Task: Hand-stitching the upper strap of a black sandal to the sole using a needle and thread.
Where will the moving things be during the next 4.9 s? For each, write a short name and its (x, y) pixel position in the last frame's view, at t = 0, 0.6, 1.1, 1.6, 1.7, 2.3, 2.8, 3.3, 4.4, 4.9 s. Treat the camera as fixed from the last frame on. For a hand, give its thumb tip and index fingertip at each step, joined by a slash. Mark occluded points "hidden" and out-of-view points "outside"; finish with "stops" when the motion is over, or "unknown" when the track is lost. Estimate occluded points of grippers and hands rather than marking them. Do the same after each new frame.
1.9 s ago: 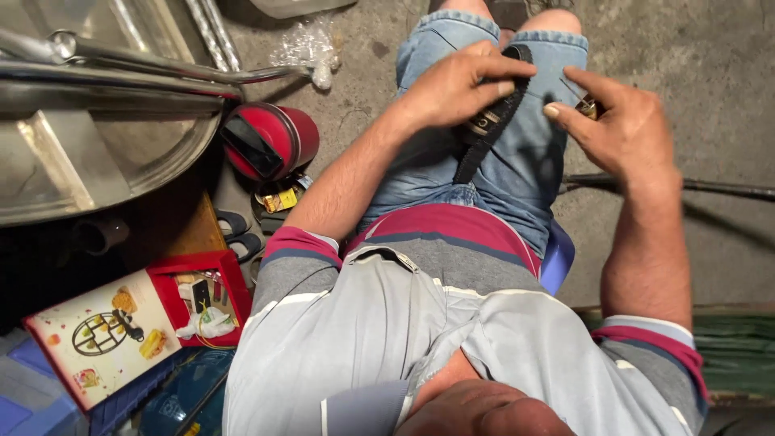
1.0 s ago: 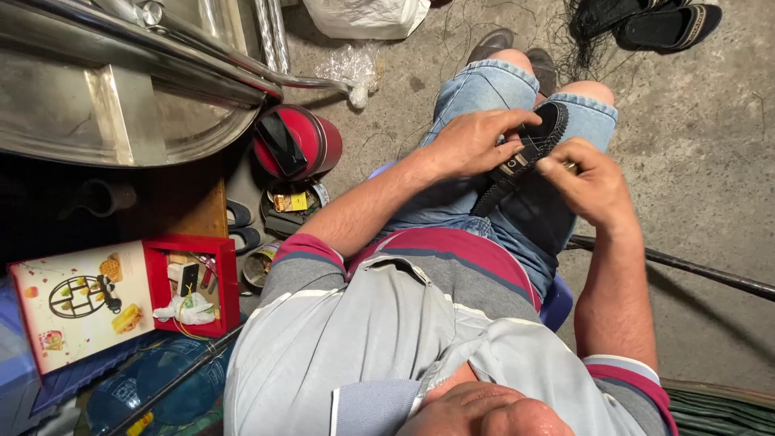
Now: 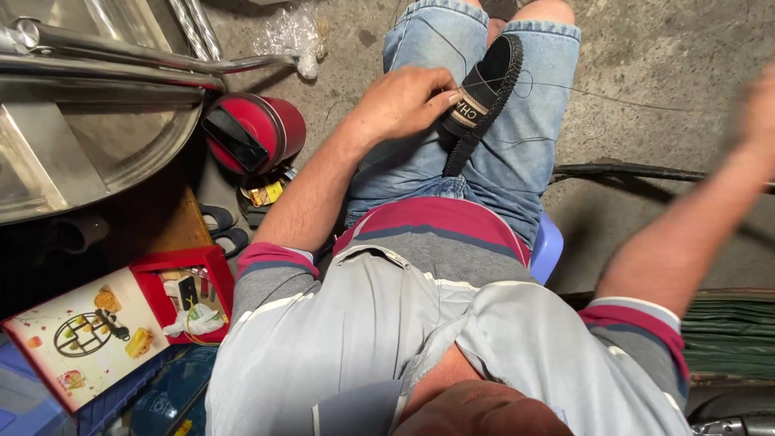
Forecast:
brass-handled stitching awl: (765, 103) (561, 92) (560, 96) (548, 84) (539, 82) (531, 77) (531, 75) (534, 78) (559, 79) (569, 63)
black sewing thread: (581, 92) (503, 84) (516, 94) (468, 68) (458, 62) (421, 52) (424, 45) (423, 47) (523, 75) (531, 65)
left hand: (459, 92)/(447, 96) (493, 94)/(493, 54) (502, 95)/(509, 62) outside (450, 37)/(450, 29) (514, 79)/(516, 78) (513, 81)/(513, 80) (511, 68)/(522, 63) (494, 72)/(526, 28) (491, 60)/(498, 46)
right hand: (716, 45)/(725, 20) (532, 82)/(527, 81) (530, 92)/(535, 95) (555, 96)/(542, 71) (548, 93)/(530, 71) (541, 93)/(527, 65) (538, 81)/(528, 67) (538, 85)/(528, 73) (532, 81)/(539, 84) (548, 57)/(554, 52)

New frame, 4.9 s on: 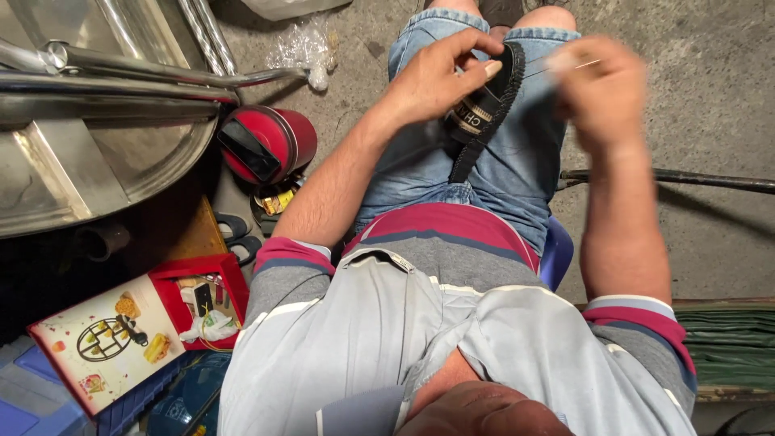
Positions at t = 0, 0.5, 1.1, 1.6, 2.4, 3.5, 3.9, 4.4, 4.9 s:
black slide sandal: (484, 109) (488, 106) (485, 108) (484, 106) (496, 109) (482, 112) (496, 100) (506, 91) (500, 87)
brass-handled stitching awl: (572, 70) (568, 76) (565, 83) (556, 90) (538, 133) (531, 120) (523, 113) (530, 105) (531, 101)
black sewing thread: (533, 73) (570, 68) (520, 82) (513, 79) (554, 102) (442, 99) (406, 98) (411, 94) (413, 96)
left hand: (492, 69)/(498, 55) (474, 90)/(463, 93) (506, 94)/(510, 53) (495, 80)/(505, 56) (488, 136)/(495, 84) (438, 98)/(433, 92) (498, 122)/(498, 108) (511, 110)/(513, 103) (512, 109)/(513, 103)
right hand: (550, 65)/(556, 60) (744, 58)/(754, 34) (535, 81)/(532, 80) (528, 83)/(527, 80) (513, 127)/(513, 121) (534, 130)/(521, 112) (543, 128)/(518, 106) (541, 126)/(527, 93) (546, 109)/(527, 94)

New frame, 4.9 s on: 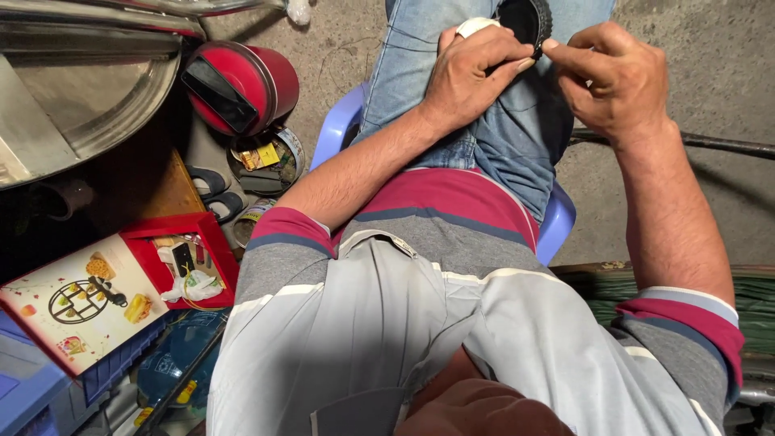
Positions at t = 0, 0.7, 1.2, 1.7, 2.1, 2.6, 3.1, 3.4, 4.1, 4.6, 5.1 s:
black slide sandal: (518, 34) (510, 53) (522, 53) (511, 58) (514, 55) (505, 56) (504, 58) (522, 67) (502, 59) (498, 61) (516, 50)
brass-handled stitching awl: (552, 53) (548, 51) (548, 49) (593, 70) (596, 60) (699, 70) (603, 71) (589, 60) (588, 61) (684, 21) (548, 56)
black sewing thread: (414, 42) (505, 61) (526, 53) (555, 58) (549, 52) (602, 43) (562, 57) (544, 68) (535, 53) (551, 30) (419, 4)
left hand: (529, 63)/(532, 55) (489, 61)/(488, 67) (510, 51)/(535, 31) (512, 43)/(549, 22) (504, 61)/(538, 1) (497, 40)/(507, 20) (480, 69)/(468, 73) (471, 69)/(496, 89) (502, 46)/(517, 40) outside (520, 64)/(516, 37)
right hand: (568, 63)/(549, 44) (553, 59)/(544, 46) (551, 58)/(542, 44) (553, 77)/(567, 36) (567, 54)/(564, 59) outside/(753, 57) (584, 69)/(600, 30) (556, 49)/(553, 47) (556, 57)/(544, 53) (683, 19)/outside (562, 70)/(544, 45)

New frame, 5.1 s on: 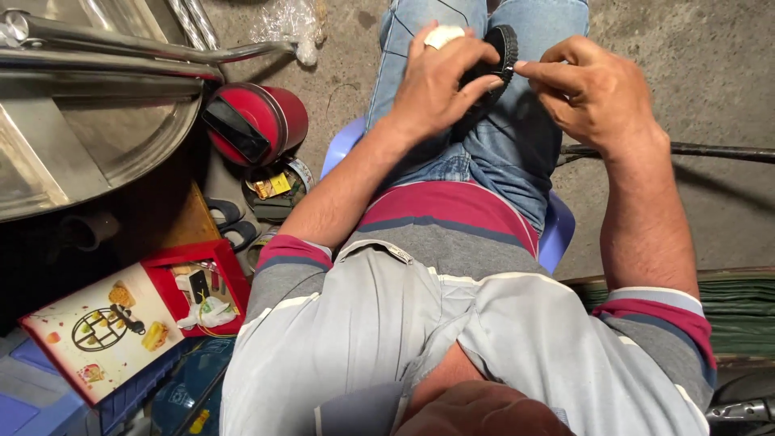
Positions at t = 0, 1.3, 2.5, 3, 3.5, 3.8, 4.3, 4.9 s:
brass-handled stitching awl: (526, 74) (525, 67) (566, 73) (527, 75) (543, 86) (552, 93) (562, 74) (545, 97)
black sewing thread: (406, 36) (399, 44) (523, 73) (492, 70) (583, 72) (500, 77) (494, 74) (514, 87)
left hand: (500, 82)/(494, 60) (495, 75)/(498, 69) (491, 77)/(519, 41) (485, 65)/(499, 34) (466, 81)/(469, 72) (457, 106)/(464, 102) (500, 93)/(501, 48) (501, 93)/(506, 37)
right hand: (539, 86)/(520, 65) (532, 73)/(522, 62) (532, 77)/(537, 79) (505, 69)/(510, 62) unknown

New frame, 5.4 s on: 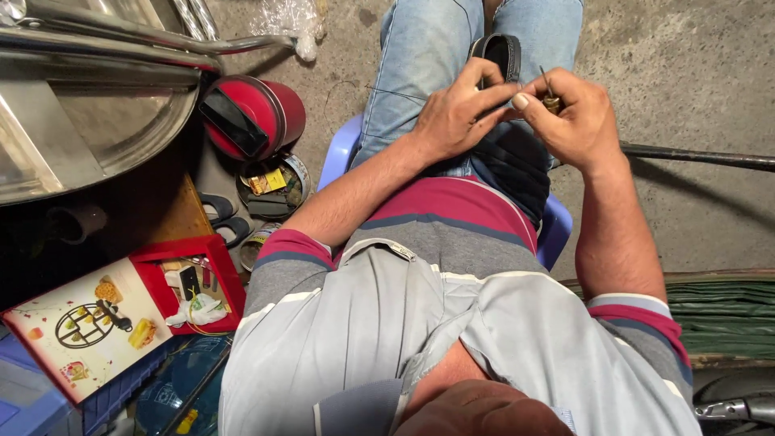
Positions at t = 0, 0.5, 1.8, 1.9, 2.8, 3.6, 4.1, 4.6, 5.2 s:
brass-handled stitching awl: (551, 103) (582, 48) (529, 90) (528, 88) (524, 87) (549, 99) (519, 104) (537, 103) (558, 101)
black sewing thread: (406, 94) (422, 101) (406, 89) (405, 87) (396, 80) (514, 108) (487, 99) (531, 105) (498, 95)
left hand: (508, 108)/(516, 80) outside (509, 95)/(510, 91) (508, 95)/(508, 92) (494, 82)/(501, 62) (485, 102)/(500, 71) (481, 88)/(488, 72) (469, 97)/(476, 103) (488, 116)/(499, 77)
right hand: (523, 94)/(531, 102) (572, 55)/(563, 30) (537, 97)/(522, 83) (536, 97)/(521, 83) (522, 96)/(522, 83) (525, 98)/(536, 114) (500, 98)/(501, 92) (690, 62)/(690, 24) (532, 100)/(523, 94)

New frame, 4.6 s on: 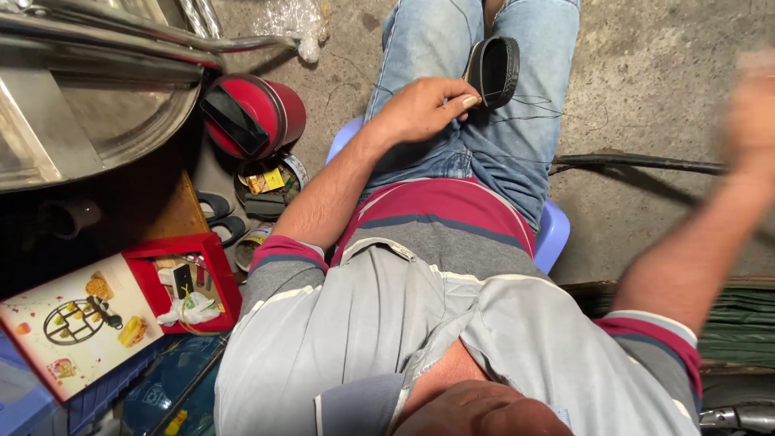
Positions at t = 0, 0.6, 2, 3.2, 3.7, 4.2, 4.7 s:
black slide sandal: (492, 73) (495, 72) (501, 63) (502, 69) (507, 68) (501, 64) (499, 66)
brass-handled stitching awl: (538, 104) (559, 103) (528, 90) (531, 91) (531, 90) (579, 95) (593, 101)
black sewing thread: (533, 107) (500, 96) (410, 56) (500, 99) (507, 93) (539, 90) (537, 89)
left hand: (471, 97)/(478, 103) (490, 115)/(502, 77) (507, 98)/(503, 84) (490, 104)/(486, 105) (500, 86)/(514, 69) (501, 85)/(527, 68) (494, 93)/(511, 62)
right hand: (689, 67)/(689, 29) (533, 101)/(525, 96) (544, 101)/(523, 85) (537, 97)/(527, 85) (535, 99)/(527, 86) (546, 109)/(549, 81) (603, 57)/(593, 68)

